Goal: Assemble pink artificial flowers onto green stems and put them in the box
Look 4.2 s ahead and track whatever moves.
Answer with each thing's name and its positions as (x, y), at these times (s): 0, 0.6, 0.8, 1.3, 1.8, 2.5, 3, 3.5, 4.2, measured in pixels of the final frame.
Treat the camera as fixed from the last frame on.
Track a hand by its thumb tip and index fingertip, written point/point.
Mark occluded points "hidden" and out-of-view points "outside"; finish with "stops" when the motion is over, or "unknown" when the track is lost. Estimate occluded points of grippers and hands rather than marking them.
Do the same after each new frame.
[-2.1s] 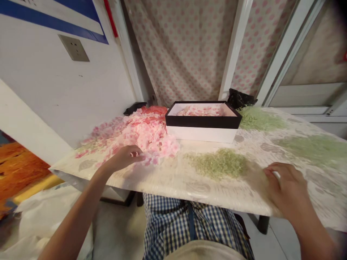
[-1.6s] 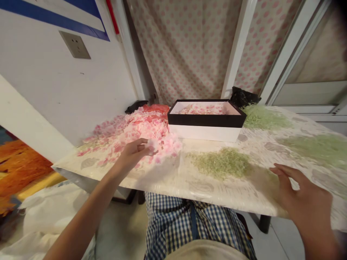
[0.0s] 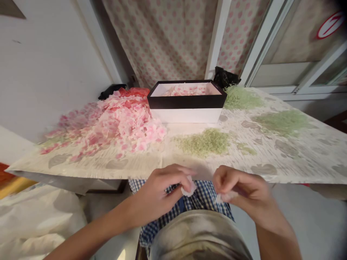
pink fabric flower: (226, 196) (198, 196) (198, 195) (200, 190) (271, 162) outside (345, 157) (329, 156) (328, 155)
small bunch of green stems: hidden hidden hidden hidden hidden hidden (290, 112) (279, 106) (280, 90)
left hand: (187, 184)/(192, 195) (191, 190)/(193, 185) (191, 185)/(190, 180) (190, 194)/(201, 188) (183, 177)/(193, 180) (189, 180)/(195, 185) (274, 128)/(281, 125) (281, 107)/(277, 103) (285, 92)/(282, 89)
right hand: (215, 192)/(218, 196) (198, 194)/(200, 201) (198, 193)/(199, 200) (199, 186)/(197, 185) (270, 161)/(269, 159) outside outside (329, 155)/(334, 152) (329, 156)/(334, 153)

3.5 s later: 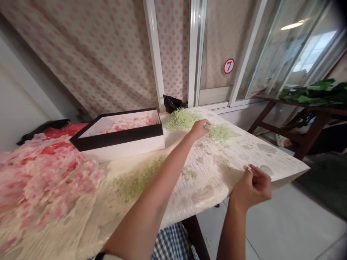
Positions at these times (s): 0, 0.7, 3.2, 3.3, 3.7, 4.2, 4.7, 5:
pink fabric flower: (248, 170) (248, 169) (169, 223) outside outside outside outside outside
thin green branched stem: hidden hidden (87, 201) (66, 251) outside outside outside outside
small bunch of green stems: (210, 129) (205, 117) (107, 177) stops
left hand: (212, 128)/(211, 125) (210, 117)/(208, 115) (94, 201)/(100, 191) (93, 237)/(100, 221) outside outside outside outside
right hand: (248, 169)/(250, 165) (248, 170)/(250, 166) (176, 221)/(170, 223) outside outside outside outside outside

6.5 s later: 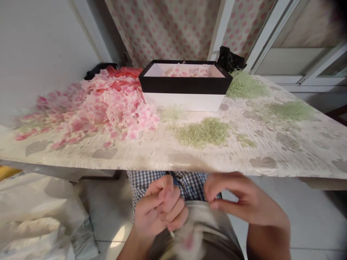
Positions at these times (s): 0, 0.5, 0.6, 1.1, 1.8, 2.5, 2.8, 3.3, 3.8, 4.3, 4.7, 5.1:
pink fabric flower: hidden hidden hidden (129, 120) (138, 126) (176, 158) (183, 177) (186, 182) (158, 148) (141, 132) (162, 158) (165, 166)
pink fabric petal layer: hidden hidden hidden hidden hidden hidden hidden hidden (185, 144) (173, 138) (172, 153) hidden
left hand: (167, 194)/(163, 210) (142, 127)/(138, 121) (142, 125)/(140, 122) (134, 118)/(133, 122) (144, 125)/(140, 126) (170, 161)/(166, 173) (181, 180)/(179, 186) (182, 182)/(179, 192) (153, 148)/(151, 160) (140, 135)/(141, 145) (157, 156)/(154, 174) (162, 167)/(163, 181)
right hand: (211, 195)/(211, 201) (231, 146)/(232, 149) (234, 145)/(235, 146) (237, 142)/(236, 139) (234, 144)/(235, 142) (201, 174)/(203, 173) (194, 181)/(198, 178) (198, 187)/(202, 184) (190, 149)/(190, 149) (178, 146)/(172, 148) (177, 168)/(172, 164) (174, 178)/(169, 175)

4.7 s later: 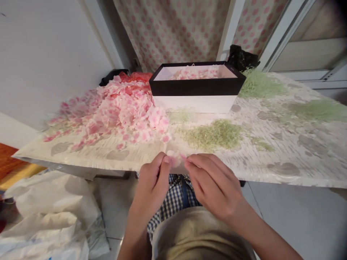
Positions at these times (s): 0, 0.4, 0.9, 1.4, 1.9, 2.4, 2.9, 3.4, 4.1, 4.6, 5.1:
thin green branched stem: hidden hidden hidden hidden hidden hidden hidden hidden hidden (175, 211) (183, 201)
pink fabric flower: (173, 160) (177, 168) (175, 168) (182, 174) (186, 176) (188, 175) (192, 176) (198, 180) (206, 214) (205, 212) (204, 210)
left hand: (168, 158)/(165, 176) (172, 170)/(174, 183) (174, 170)/(173, 187) (179, 174)/(177, 195) (185, 181)/(183, 198) (188, 180)/(192, 193) (190, 182)/(191, 195) (187, 192)/(201, 181) (192, 199)/(198, 204) (194, 205)/(200, 214) (199, 208)/(204, 220)
right hand: (189, 171)/(184, 167) (187, 182)/(180, 178) (182, 187)/(175, 180) (189, 182)/(187, 187) (194, 181)/(194, 187) (196, 182)/(196, 188) (198, 180)/(198, 188) (204, 181)/(201, 167) (206, 203)/(204, 217) (203, 202)/(200, 213) (201, 205)/(199, 202)

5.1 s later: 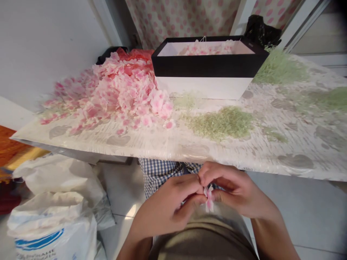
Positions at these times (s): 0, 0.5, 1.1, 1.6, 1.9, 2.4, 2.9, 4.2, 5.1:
pink fabric flower: hidden (192, 198) (171, 214) hidden hidden hidden (191, 201) hidden hidden
thin green branched stem: (187, 189) (196, 180) (189, 187) hidden hidden hidden hidden hidden hidden
pink fabric flower: (209, 199) (210, 174) (224, 209) hidden hidden hidden hidden hidden hidden
pink fabric flower: hidden hidden hidden (167, 123) (167, 126) (160, 121) (203, 165) (214, 171) (195, 193)
pink fabric petal layer: hidden hidden hidden hidden hidden hidden hidden (139, 127) (183, 159)
left hand: (203, 196)/(209, 209) (192, 177)/(200, 174) (191, 175)/(197, 189) (160, 129)/(158, 128) (167, 128)/(164, 129) (160, 124)/(158, 135) (204, 168)/(199, 185) (143, 125)/(142, 125) (174, 162)/(178, 167)
right hand: (206, 194)/(205, 191) (208, 171)/(212, 173) (224, 196)/(222, 205) (246, 135)/(246, 141) (251, 138)/(255, 143) (258, 132)/(257, 127) (230, 169)/(231, 170) (211, 167)/(208, 170) (202, 178)/(195, 189)

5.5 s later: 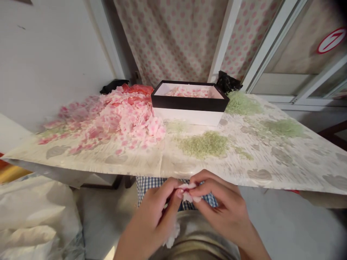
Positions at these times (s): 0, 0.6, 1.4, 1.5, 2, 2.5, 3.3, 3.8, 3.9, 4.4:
pink fabric flower: (172, 234) (179, 227) hidden hidden hidden hidden hidden hidden hidden hidden
pink fabric flower: hidden hidden (183, 227) (186, 228) (190, 236) (185, 244) (199, 143) hidden hidden hidden
pink fabric flower: (188, 191) (192, 192) (203, 212) (203, 215) (203, 226) (199, 226) (214, 133) hidden hidden hidden
left hand: (181, 191)/(184, 199) (185, 195)/(192, 195) (184, 207)/(191, 216) (187, 209)/(193, 220) (194, 224)/(197, 234) (193, 224)/(199, 235) (131, 183)/(151, 184) unknown
right hand: (193, 194)/(192, 202) (195, 188)/(193, 186) (201, 201)/(200, 217) (200, 203)/(199, 219) (198, 214)/(200, 233) (193, 221)/(200, 230) (217, 137)/(221, 134) (231, 145)/(231, 141) (229, 148)/(228, 147) (224, 153)/(223, 156)

